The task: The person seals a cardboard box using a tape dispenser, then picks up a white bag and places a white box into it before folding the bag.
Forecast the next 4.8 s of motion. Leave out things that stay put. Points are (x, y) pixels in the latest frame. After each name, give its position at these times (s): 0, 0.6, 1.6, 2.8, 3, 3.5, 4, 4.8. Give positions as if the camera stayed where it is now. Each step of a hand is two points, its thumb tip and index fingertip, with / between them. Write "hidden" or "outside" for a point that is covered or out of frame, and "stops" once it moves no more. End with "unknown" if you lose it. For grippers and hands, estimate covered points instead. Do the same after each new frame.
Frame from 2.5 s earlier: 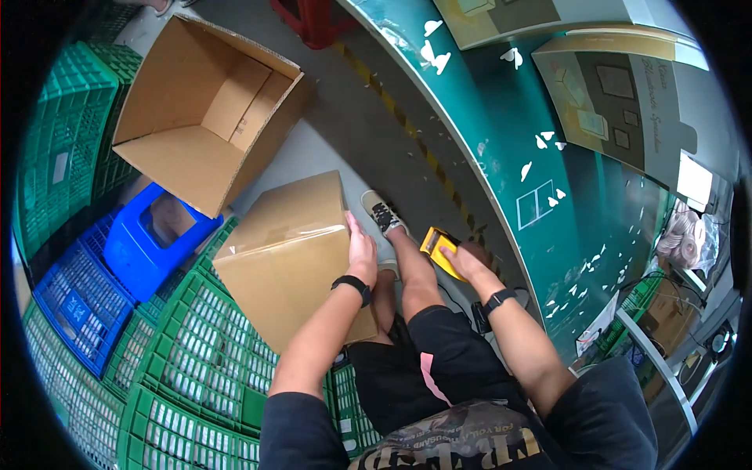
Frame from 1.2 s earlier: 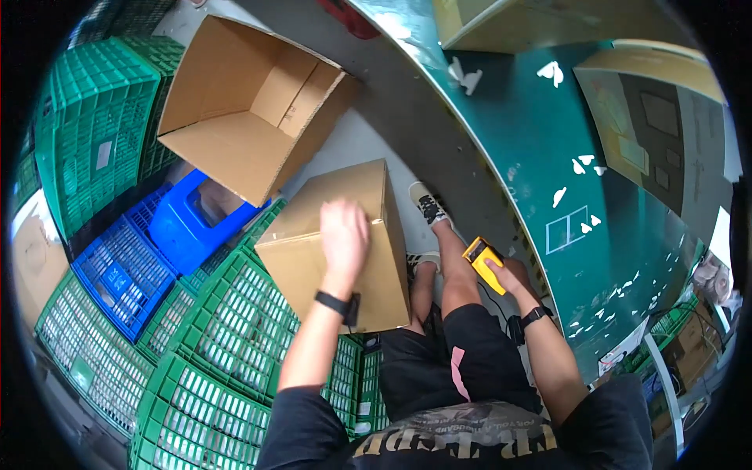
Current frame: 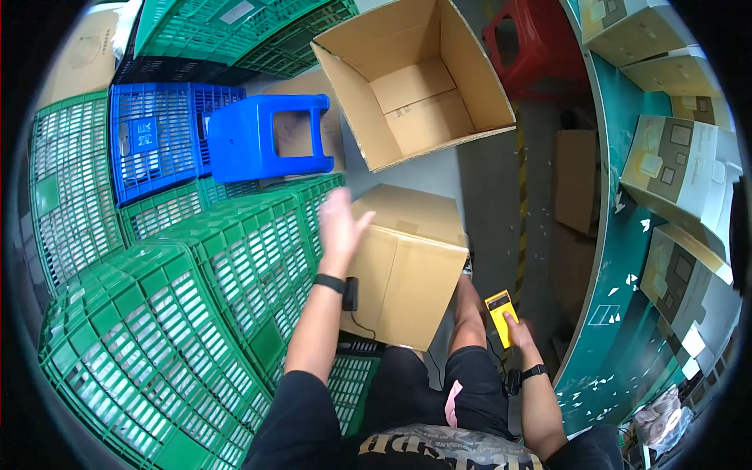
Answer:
taped brown cardboard carton: (405, 264) (401, 269) (435, 269) (366, 325) (370, 337) (366, 346) (380, 300) (488, 307)
yellow tape dispenser: (503, 317) (505, 317) (532, 405) (451, 442) (405, 414) (434, 382) (510, 409) (505, 450)
left hand: (380, 213)/(346, 191) (380, 226)/(372, 207) (375, 266)/(355, 256) (422, 371)/(421, 369) (425, 371)/(426, 368) (419, 362)/(418, 359) (420, 331)/(414, 329) (525, 345)/(530, 339)
right hand: (506, 312)/(508, 323) (509, 313)/(513, 325) (536, 410)/(533, 408) outside/(479, 435) (410, 438)/(424, 404) (440, 395)/(457, 370) (521, 424)/(514, 407) (501, 461)/(500, 456)

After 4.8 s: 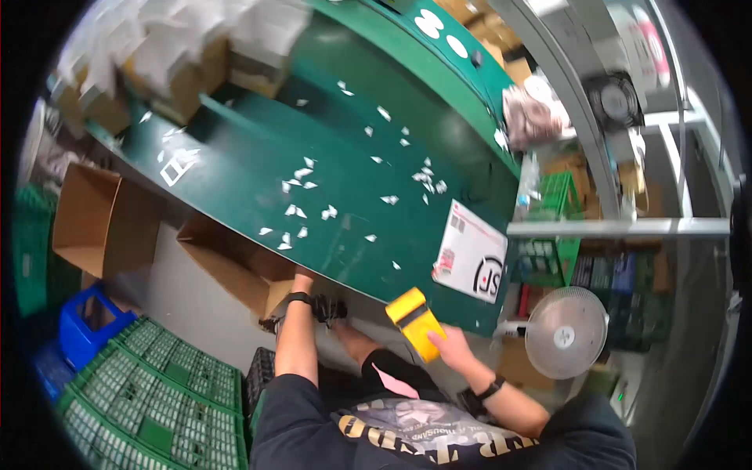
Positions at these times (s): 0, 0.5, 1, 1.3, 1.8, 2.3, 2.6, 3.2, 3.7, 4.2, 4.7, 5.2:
taped brown cardboard carton: (239, 267) (278, 269) stops
yellow tape dispenser: (416, 323) (445, 193) (509, 239) (517, 229) hidden hidden hidden hidden hidden hidden hidden (510, 245)
item wrapped in a white bag: hidden hidden hidden hidden hidden (357, 460) (360, 466) outside outside outside outside outside
left hand: (320, 254)/(323, 247) (285, 394)/(278, 387) (308, 427)/(299, 421) (312, 427)/(300, 419) (346, 459)/(339, 459) (371, 459)/(369, 468) (371, 456)/(364, 462) outside outside outside outside outside
right hand: (428, 334)/(429, 332) (428, 207)/(435, 207) (495, 244)/(498, 249) (501, 240)/(500, 243) (470, 200)/(473, 203) (359, 365)/(359, 356) (355, 399)/(352, 390) (347, 457)/(341, 448) outside outside outside outside

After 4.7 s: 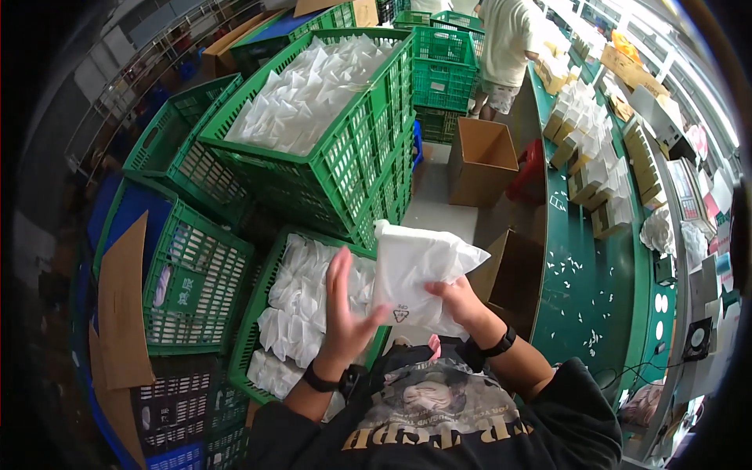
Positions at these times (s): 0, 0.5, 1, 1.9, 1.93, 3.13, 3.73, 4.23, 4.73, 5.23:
item wrapped in a white bag: (419, 276) (419, 276) (499, 278) (582, 290) (582, 291) (553, 290) (557, 277) (572, 264) (575, 265) (577, 260)
left hand: (395, 306)/(383, 272) (401, 264)/(396, 249) (493, 246)/(501, 260) (536, 212)/(531, 219) (532, 207)/(526, 214) (521, 204)/(522, 208) (558, 269)/(561, 283) (583, 247)/(586, 255) (580, 248)/(577, 249) (573, 244)/(584, 250)
right hand: (428, 283)/(419, 257) (435, 305)/(431, 285) (520, 287)/(516, 288) (575, 283)/(583, 294) (576, 283)/(583, 295) (551, 285)/(560, 295) (548, 280)/(563, 295) (572, 268)/(582, 269) (574, 270)/(576, 277) (573, 268)/(586, 277)

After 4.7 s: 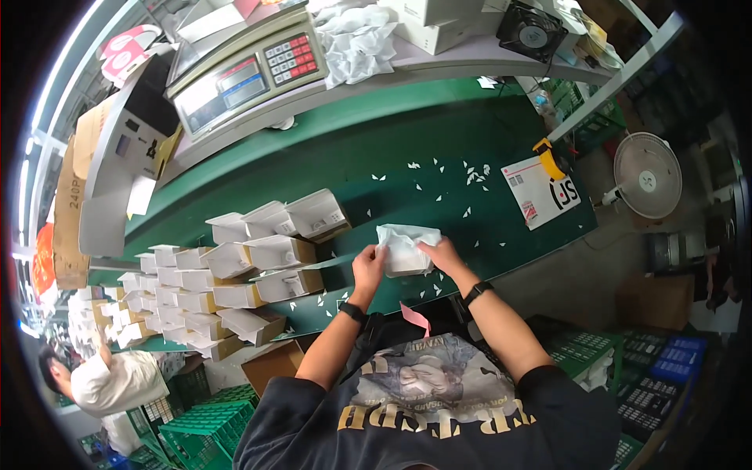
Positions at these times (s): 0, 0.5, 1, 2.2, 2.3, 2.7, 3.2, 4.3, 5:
item wrapped in a white bag: (407, 249) (408, 257) (338, 220) (334, 218) (330, 214) (332, 216) (331, 219) (438, 232) hidden
small product box with white flaps: (318, 216) (318, 216) (318, 216) (328, 222) (328, 219) (327, 215) (324, 216) (440, 232) (440, 228)
left hand: (384, 254)/(383, 254) (400, 278)/(393, 253) (331, 234)/(319, 211) (326, 240)/(320, 208) (324, 236)/(319, 206) (332, 229)/(317, 211) (343, 247)/(340, 222) (413, 203)/(410, 204) (414, 209)/(421, 222)
right hand: (416, 250)/(417, 238) (419, 256)/(421, 232) (351, 232)/(353, 198) (326, 199)/(341, 204) (332, 194)/(346, 197) (341, 222)/(336, 195) (340, 202)/(340, 199) (456, 218)/(453, 213) (462, 213)/(458, 218)

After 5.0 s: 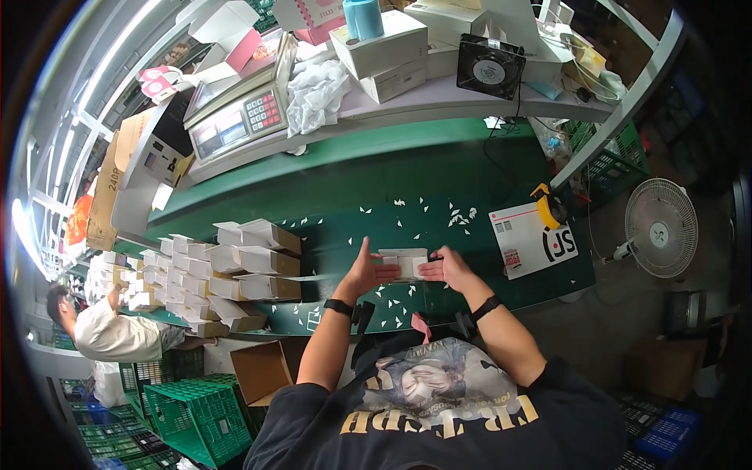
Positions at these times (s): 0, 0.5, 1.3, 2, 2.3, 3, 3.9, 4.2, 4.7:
small product box with white flaps: (403, 264) (405, 267) (404, 270) (415, 272) (413, 273) (412, 273) (414, 273) stops
left hand: (378, 243)/(389, 256) (395, 277)/(389, 260) (400, 279)/(399, 253) (416, 293)/(401, 260) (416, 295)/(402, 262) (415, 291)/(404, 263) (417, 290)/(409, 263) (416, 293)/(412, 267) (416, 293)/(414, 267)
right hand: (426, 252)/(425, 257) (419, 277)/(419, 260) (414, 287)/(409, 263) (415, 279)/(416, 289) (415, 281)/(425, 294) (414, 282)/(420, 297) (415, 286)/(421, 299) stops

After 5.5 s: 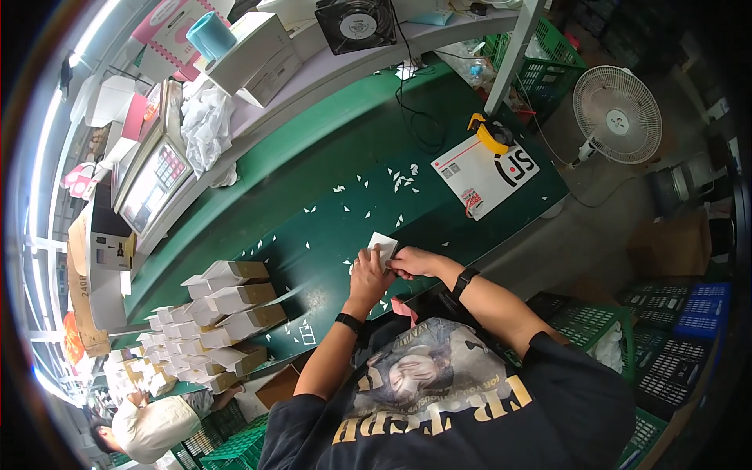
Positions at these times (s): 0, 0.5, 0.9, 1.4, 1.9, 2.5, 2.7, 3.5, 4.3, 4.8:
small product box with white flaps: (381, 249) (375, 249) (373, 251) (373, 249) (373, 250) (379, 254) (373, 252) (380, 270) (391, 267) (392, 266)
left hand: (390, 269)/(377, 245) (384, 269)/(368, 245) (379, 268)/(369, 245) (375, 267)/(367, 243) (377, 269)/(366, 242) (386, 273)/(373, 252) (386, 274)/(371, 252) (384, 281)/(379, 259) (397, 286)/(396, 279) (398, 285)/(398, 279)
right hand: (387, 262)/(397, 272) (376, 260)/(380, 269) (377, 260)/(382, 270) (378, 259)/(386, 271) (374, 258)/(374, 266) (379, 267)/(377, 274) (376, 265)/(373, 270) (390, 279)/(370, 256) (407, 273)/(390, 251) (410, 278)/(393, 251)

